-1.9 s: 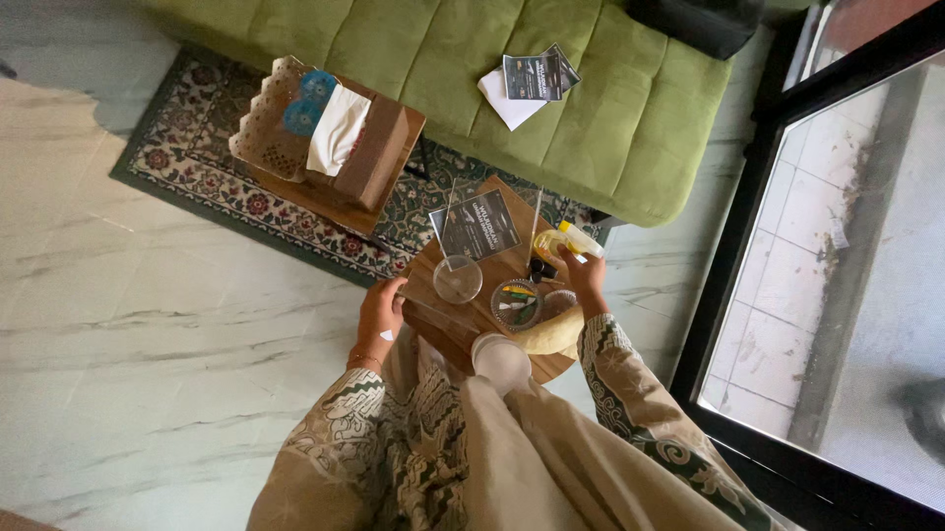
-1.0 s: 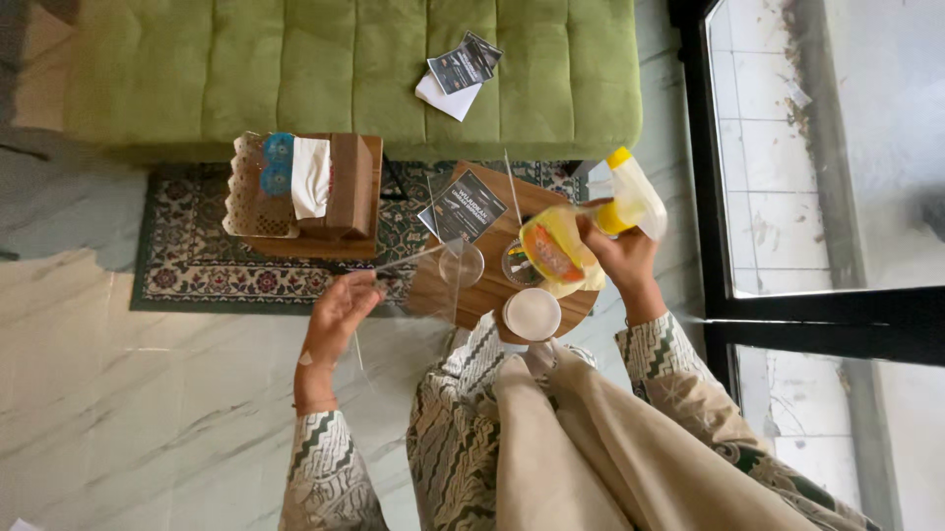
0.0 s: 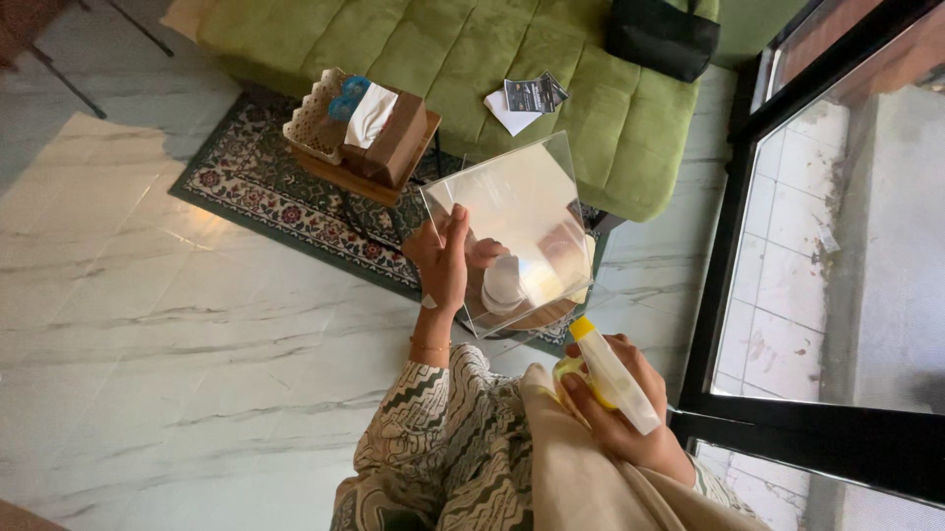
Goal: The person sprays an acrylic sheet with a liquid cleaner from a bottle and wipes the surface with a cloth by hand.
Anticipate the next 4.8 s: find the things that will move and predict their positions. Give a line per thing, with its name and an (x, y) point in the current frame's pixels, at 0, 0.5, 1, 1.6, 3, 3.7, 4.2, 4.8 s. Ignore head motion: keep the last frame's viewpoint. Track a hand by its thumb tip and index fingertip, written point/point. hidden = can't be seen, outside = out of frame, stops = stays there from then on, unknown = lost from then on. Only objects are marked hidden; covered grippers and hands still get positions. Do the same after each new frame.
yellow spray bottle: (595, 383) (615, 397) (620, 404) (630, 400) (615, 410) (623, 413) (625, 405) (638, 396)
left hand: (465, 202)/(469, 240) (456, 207)/(463, 207) (441, 211)/(446, 208) (448, 214)/(451, 207) (427, 211)/(453, 189) (444, 221)/(455, 228) (446, 227)/(465, 213) (416, 218)/(462, 208)
right hand: (569, 376)/(588, 340) (591, 388)/(606, 358) (594, 394)/(614, 365) (605, 379)/(624, 350) (588, 400)/(605, 369) (590, 395)/(616, 369) (597, 392)/(623, 359) (618, 377)/(637, 352)

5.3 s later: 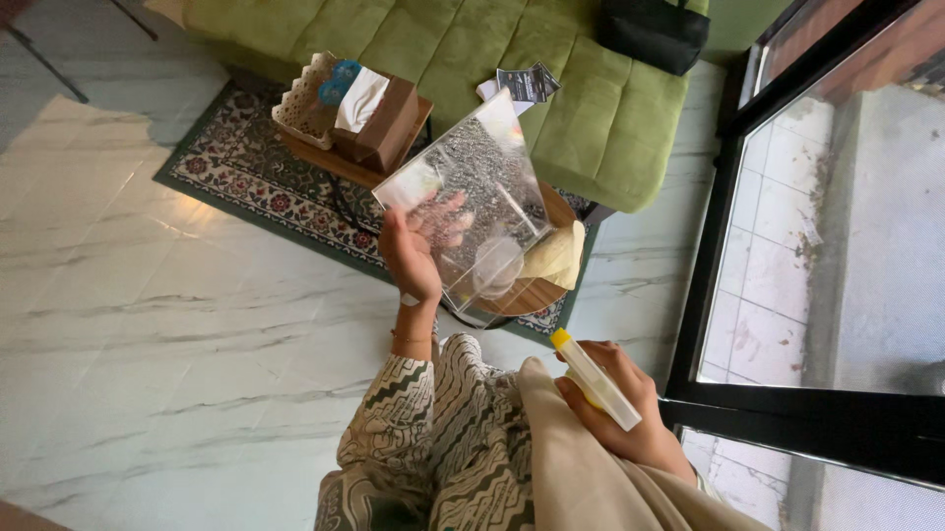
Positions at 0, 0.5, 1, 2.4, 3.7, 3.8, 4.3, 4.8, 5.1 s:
clear acrylic sign holder: (467, 199) (457, 178) (437, 171) (321, 174) (396, 169) (421, 165) (499, 196) (512, 197) (533, 198)
yellow spray bottle: (594, 383) (528, 328) (580, 313) (422, 199) (422, 190) stops
yellow cleaning cloth: (555, 257) (555, 257) (555, 257) (555, 257) (555, 257) (555, 257) (539, 254) (641, 177) (562, 149)
left hand: (389, 215)/(423, 195) (390, 231)/(419, 198) (370, 221)/(404, 188) (241, 146)/(290, 157) (325, 121)/(365, 140) (354, 116)/(393, 136) (438, 153)/(476, 169) (446, 162)/(465, 157) (486, 165)/(515, 164)
right hand: (560, 383)/(574, 347) (512, 338)/(514, 300) (545, 288)/(559, 258) (410, 186)/(425, 174) (464, 212)/(484, 183) (492, 198)/(508, 176) (539, 225)/(554, 229) (653, 164)/(651, 160) (574, 187)/(580, 171)

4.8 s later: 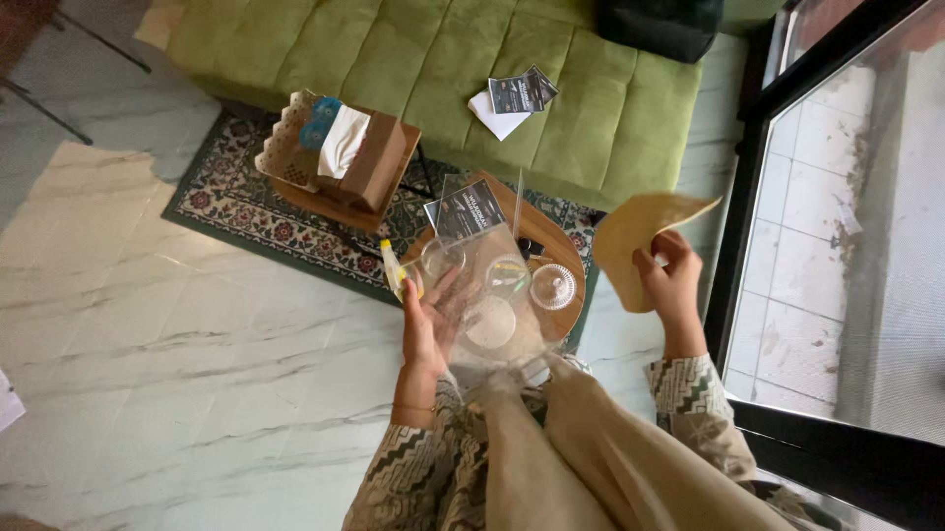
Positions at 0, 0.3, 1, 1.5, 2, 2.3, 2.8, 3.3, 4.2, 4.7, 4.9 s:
clear acrylic sign holder: (480, 307) (505, 303) (542, 311) (536, 305) (522, 296) (545, 313) (548, 337) (530, 292) (539, 332) (479, 279) (443, 293)
yellow cleaning cloth: (638, 243) (541, 244) (570, 264) (566, 243) (680, 209) (557, 285) (554, 327) (548, 403) (608, 278) (579, 300) (542, 297)
left hand: (402, 282)/(429, 259) (449, 276)/(486, 261) (509, 284)/(540, 284) (498, 287)/(530, 266) (464, 284)/(495, 263) (487, 286)/(501, 261) (499, 311)/(519, 283) (443, 271)/(508, 255) (444, 262)/(498, 294) (422, 400)/(396, 303) (418, 374)/(361, 315)
right hand: (643, 256)/(642, 248) (538, 325)/(546, 304) (546, 293)/(559, 245) (559, 254)/(569, 214) (728, 214)/(698, 189) (530, 333)/(553, 252) (518, 380)/(508, 325) (557, 453)/(543, 434) (629, 279)/(610, 254) (576, 275)/(564, 269) (532, 295)/(521, 278)

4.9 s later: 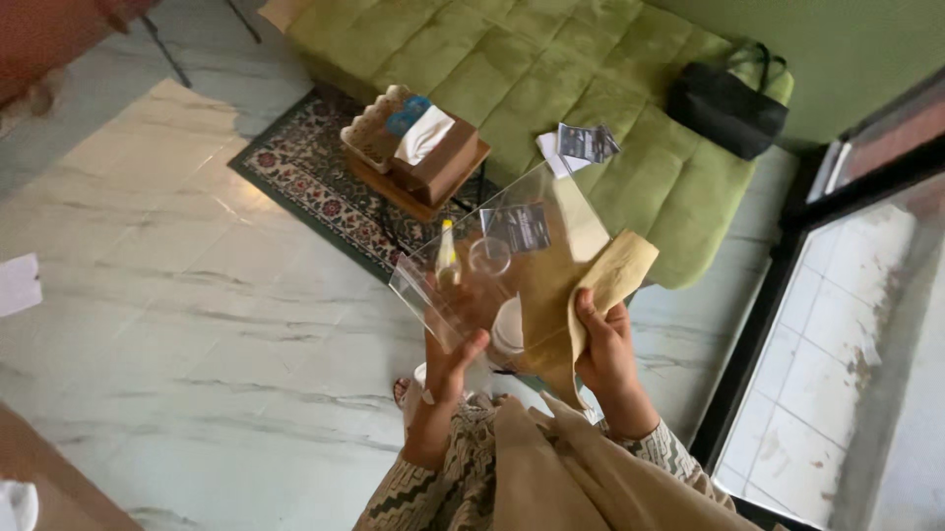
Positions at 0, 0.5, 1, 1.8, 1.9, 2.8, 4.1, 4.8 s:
clear acrylic sign holder: (509, 273) (376, 278) (351, 281) (407, 316) (417, 325) (369, 299) (387, 295) (373, 274)
yellow cleaning cloth: (591, 302) (550, 272) (359, 302) (375, 304) (403, 314) (511, 262) (478, 255) (377, 292)
left hand: (472, 335)/(430, 279) (319, 326)/(297, 297) (309, 341)/(277, 285) (362, 345)/(348, 283) (368, 356)/(363, 292) (338, 331)/(322, 293) (369, 356)/(321, 304) (342, 332)/(308, 283)
right hand: (586, 293)/(579, 278) (551, 269)/(555, 249) (347, 368)/(307, 358) (411, 348)/(374, 313) (376, 347)/(365, 327) (466, 302)/(473, 268) (505, 235)/(509, 236) (358, 335)/(323, 297)

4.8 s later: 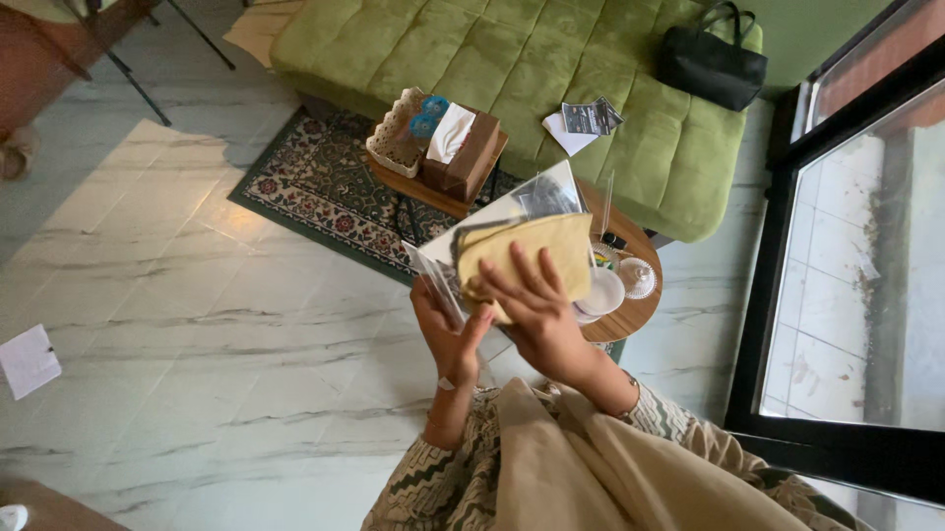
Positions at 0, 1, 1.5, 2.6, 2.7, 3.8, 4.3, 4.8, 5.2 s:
clear acrylic sign holder: (505, 248) (519, 264) (518, 263) (499, 233) (508, 229) (538, 268) (501, 263) (531, 262) (499, 271)
yellow cleaning cloth: (527, 261) (521, 278) (509, 274) (580, 257) (517, 317) (503, 317) (577, 390) (496, 254) (557, 217)
left hand: (489, 307)/(433, 267) (494, 307)/(456, 280) (505, 316)/(448, 274) (481, 303)/(424, 262) (488, 302)/(431, 263) (450, 282)/(466, 280) (404, 288)/(435, 305) (436, 282)/(467, 289) (411, 287)/(444, 286)
right hand: (507, 308)/(480, 272) (535, 249)/(568, 199) (491, 328)/(513, 263) (585, 300)/(589, 254) (536, 351)/(529, 307) (501, 311)/(489, 288) (560, 384)/(544, 365) (528, 303)/(508, 260) (567, 260)/(547, 216)

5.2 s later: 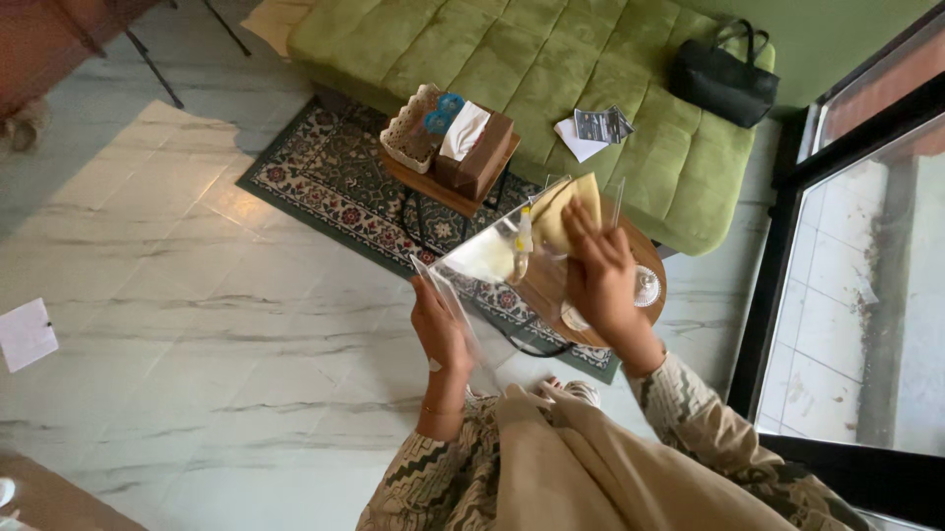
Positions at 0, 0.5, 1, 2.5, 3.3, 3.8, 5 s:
clear acrylic sign holder: (505, 268) (514, 248) (512, 253) (505, 256) (529, 271) (542, 266) (542, 246)
yellow cleaning cloth: (567, 215) (486, 281) (483, 279) (498, 317) (616, 219) (636, 250) (669, 231)
left hand: (416, 280)/(449, 281) (413, 274)/(443, 296) (415, 279)/(443, 286) (411, 289)/(433, 292) (435, 272)/(460, 278) (436, 269)/(459, 259) (498, 288)/(494, 267)
right hand: (575, 259)/(558, 214) (522, 297)/(495, 267) (520, 296)/(490, 256) (533, 332)/(503, 301) (619, 212)/(605, 206) (617, 249)/(615, 230) (682, 227)/(674, 212)

